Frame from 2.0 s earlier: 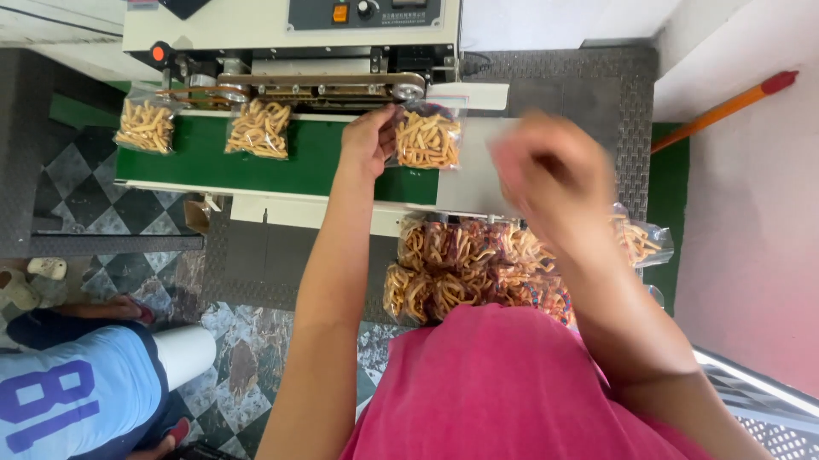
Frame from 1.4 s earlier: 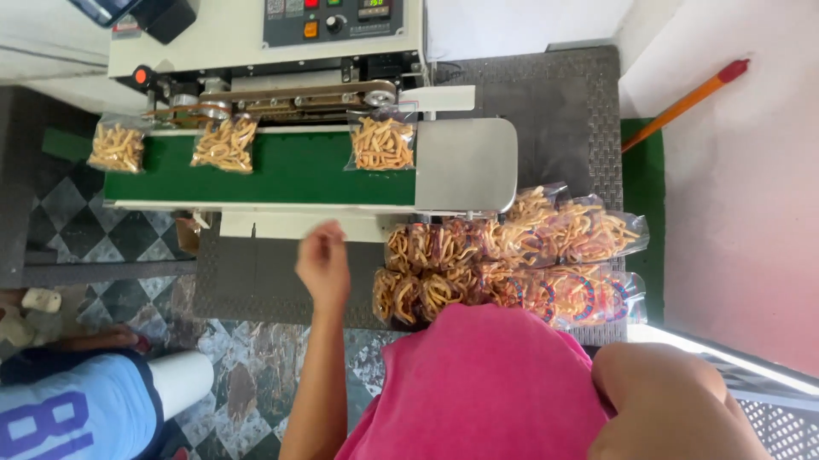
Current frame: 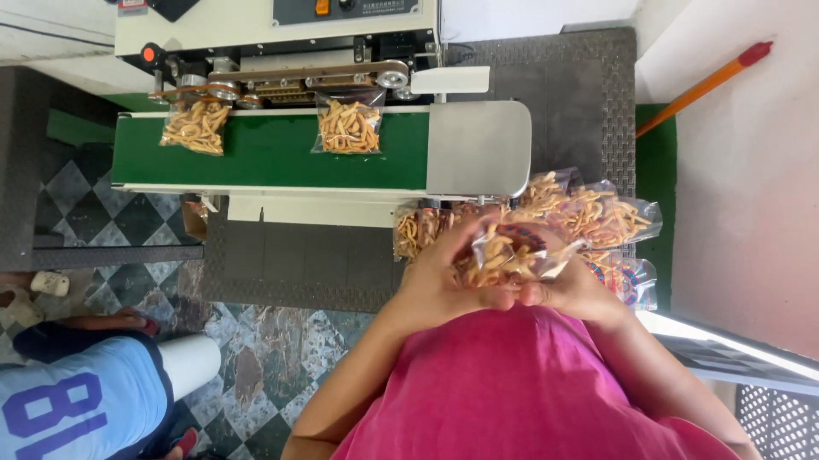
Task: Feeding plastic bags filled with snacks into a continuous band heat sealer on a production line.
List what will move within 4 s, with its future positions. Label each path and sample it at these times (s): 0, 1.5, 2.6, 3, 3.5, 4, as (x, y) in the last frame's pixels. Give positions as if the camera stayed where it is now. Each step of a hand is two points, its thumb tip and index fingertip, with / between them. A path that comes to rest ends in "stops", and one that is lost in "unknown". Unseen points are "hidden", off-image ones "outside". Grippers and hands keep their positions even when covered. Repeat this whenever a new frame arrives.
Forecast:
clear bag of snack sticks: (505, 256) (481, 243) (471, 146) (437, 104) (409, 86) (369, 129)
left hand: (514, 302)/(501, 214) (459, 205)/(463, 212) (453, 137)/(450, 143) (422, 99)/(420, 105) (398, 89)/(392, 99) (343, 152)/(342, 144)
right hand: (527, 295)/(503, 228) (525, 206)/(509, 209) (516, 128)/(519, 138) (486, 93)/(483, 104) (468, 74)/(472, 85) (468, 94)/(475, 101)

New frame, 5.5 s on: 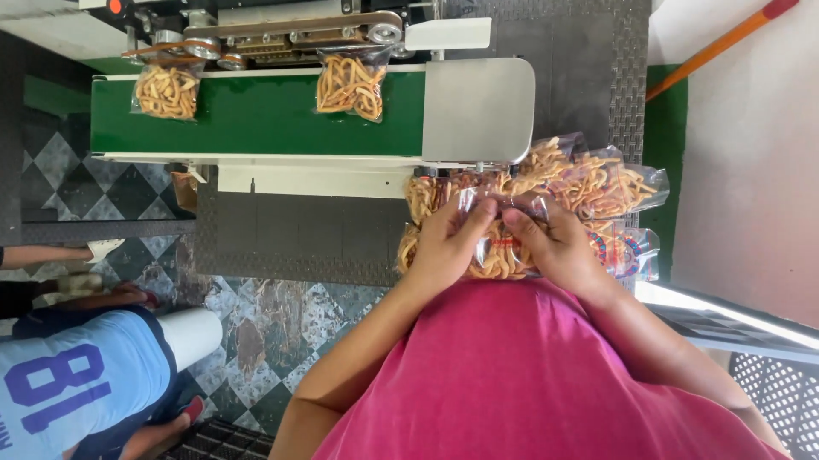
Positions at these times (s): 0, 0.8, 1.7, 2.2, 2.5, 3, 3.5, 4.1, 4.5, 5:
clear bag of snack sticks: (502, 240) (495, 205) (448, 82) (407, 22) (394, 31) (332, 92) stops
clear bag of snack sticks: (408, 249) (408, 249) (408, 249) (408, 249) (408, 249) (410, 251) (411, 250) (487, 236) (494, 252) (495, 224)
left hand: (491, 213)/(497, 203) (476, 177)/(470, 193) (428, 88)/(424, 97) (394, 48)/(394, 54) (383, 49)/(381, 55) (393, 282)/(392, 252) (390, 252)/(387, 254) (481, 222)/(473, 203) (490, 224)/(483, 215) (473, 194)/(483, 195)
right hand: (502, 212)/(497, 207) (519, 174)/(518, 174) (495, 82)/(496, 88) (464, 27)/(473, 42) (461, 24)/(473, 41) (460, 30)/(473, 38) (458, 203)/(454, 167) (476, 215)/(472, 209) (497, 224)/(502, 216) (509, 208)/(509, 200)

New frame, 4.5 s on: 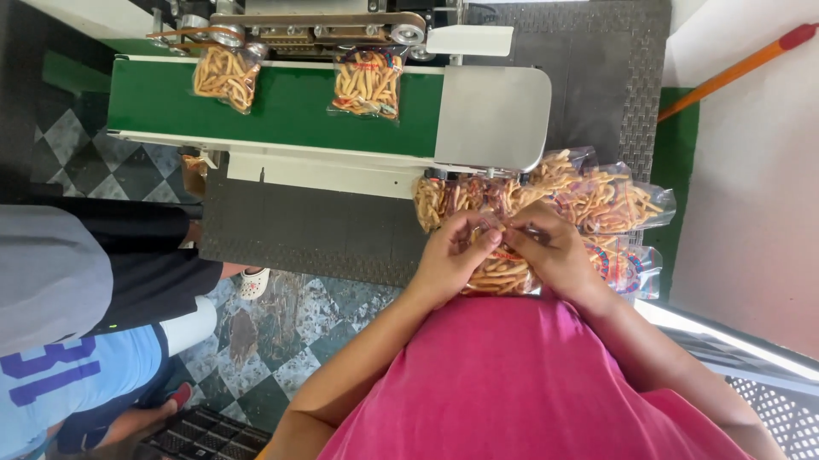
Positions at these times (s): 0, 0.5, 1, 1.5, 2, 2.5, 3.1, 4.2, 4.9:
clear bag of snack sticks: (500, 262) (502, 233) (499, 197) (498, 174) (488, 166) (490, 145) (469, 97) (428, 84) (382, 87)
left hand: (499, 234)/(492, 225) (485, 203)/(494, 205) (473, 159)/(466, 166) (468, 149)/(462, 144) (465, 147)/(459, 143) (458, 117)/(452, 127) (439, 71)/(436, 74) (393, 186)/(400, 183) (412, 217)/(403, 212)
right hand: (505, 235)/(510, 227) (519, 219)/(519, 212) (539, 165)/(540, 177) (553, 163)/(563, 129) (520, 177)/(537, 155) (523, 120)/(525, 118) (516, 60)/(510, 71) (473, 37)/(496, 51) (485, 235)/(494, 176)

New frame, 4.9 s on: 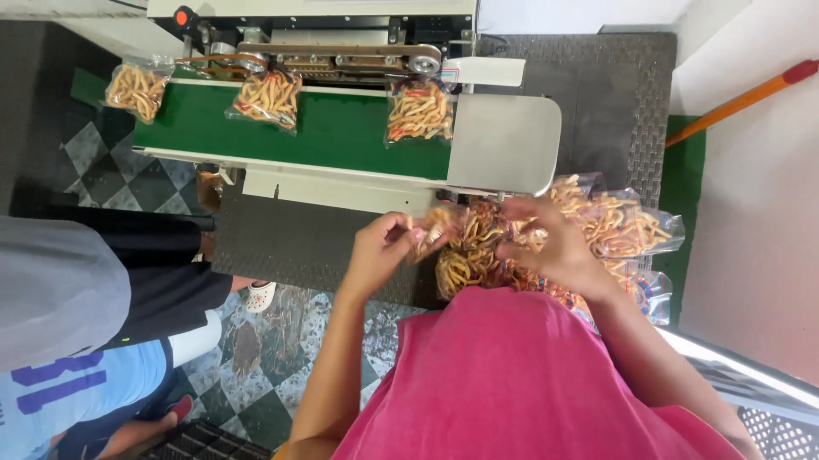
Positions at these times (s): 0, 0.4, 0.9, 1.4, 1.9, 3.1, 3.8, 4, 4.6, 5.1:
clear bag of snack sticks: (266, 98) (266, 98) (275, 94) (216, 109) stops
clear bag of snack sticks: (436, 230) (514, 268) (538, 266) (480, 243) (528, 250) (565, 231) (524, 124) (506, 104) (455, 72) (440, 87)
left hand: (423, 235)/(414, 229) (354, 108)/(331, 86) (299, 114)/(240, 92) (331, 144)/(291, 111) (521, 243)/(514, 223) (491, 195)/(498, 192) (470, 141)/(466, 145) (465, 115)/(463, 120) (431, 78)/(430, 84) (414, 152)/(421, 149)
right hand: (494, 255)/(505, 197) (531, 264)/(510, 260) (519, 301)/(531, 240) (500, 279)/(495, 225) (542, 242)/(536, 218) (535, 215)/(540, 204) (549, 136)/(543, 145) (529, 114)/(535, 116) (499, 74)/(509, 77) (488, 65)/(506, 79)

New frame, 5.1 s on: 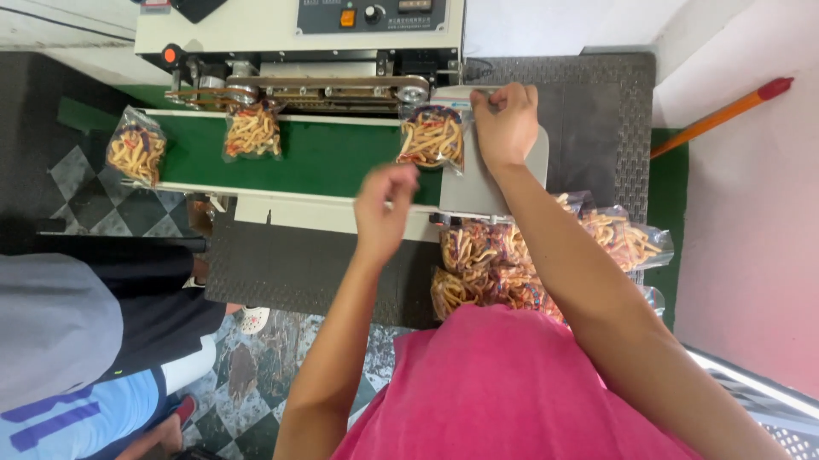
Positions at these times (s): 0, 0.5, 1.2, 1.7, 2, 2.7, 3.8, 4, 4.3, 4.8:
clear bag of snack sticks: (431, 138) (393, 189) stops
clear bag of snack sticks: (448, 291) (448, 300) (516, 292) (507, 278) (504, 295) (505, 298) (502, 263) (511, 247) (491, 233) (472, 222)
left hand: (407, 182)/(413, 178) (455, 293)/(452, 291) (515, 364)/(479, 235) (492, 279)/(486, 254) (477, 353)/(497, 291) (505, 278)/(504, 261) (468, 229)/(476, 232) (474, 225)/(479, 224) (455, 208)/(463, 203) (426, 195)/(438, 199)
right hand: (476, 93)/(494, 106) (500, 155)/(507, 143) (499, 327)/(504, 259) (508, 288)/(517, 248) (484, 343)/(488, 260) (500, 275)/(503, 250) (532, 232)/(526, 237) (562, 204)/(541, 221) (522, 215)/(521, 202) (551, 200)/(534, 194)

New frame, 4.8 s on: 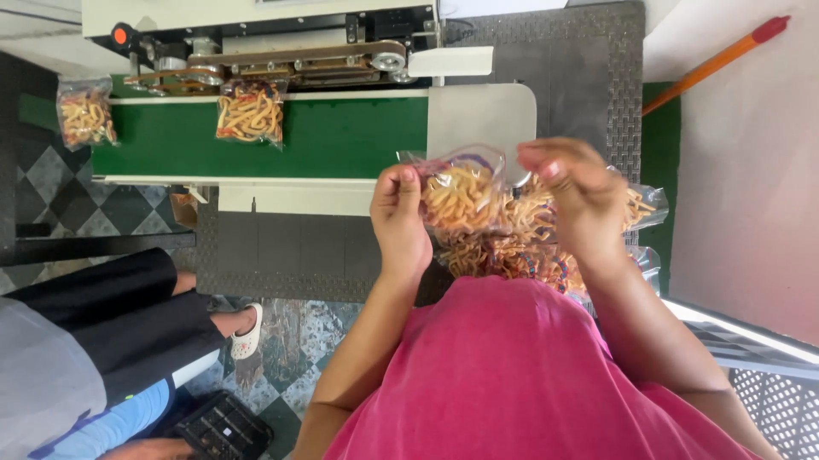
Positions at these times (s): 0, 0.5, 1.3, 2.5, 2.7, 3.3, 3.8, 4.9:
clear bag of snack sticks: (461, 193) (467, 170) (431, 107) (387, 111) (382, 112) (380, 143) (463, 260) (475, 164)
left hand: (409, 167)/(422, 171) (422, 142)/(429, 150) (398, 75)/(395, 80) (345, 130)/(335, 123) (344, 125)/(332, 116) (384, 159)/(362, 140) (442, 230)/(448, 223) (442, 143)/(438, 145)
right hand: (541, 163)/(523, 157) (491, 144)/(500, 148) (466, 55)/(470, 70) (442, 232)/(454, 201) (441, 220)/(460, 214) (467, 211)/(470, 194) (468, 225)/(471, 220) (518, 126)/(517, 132)

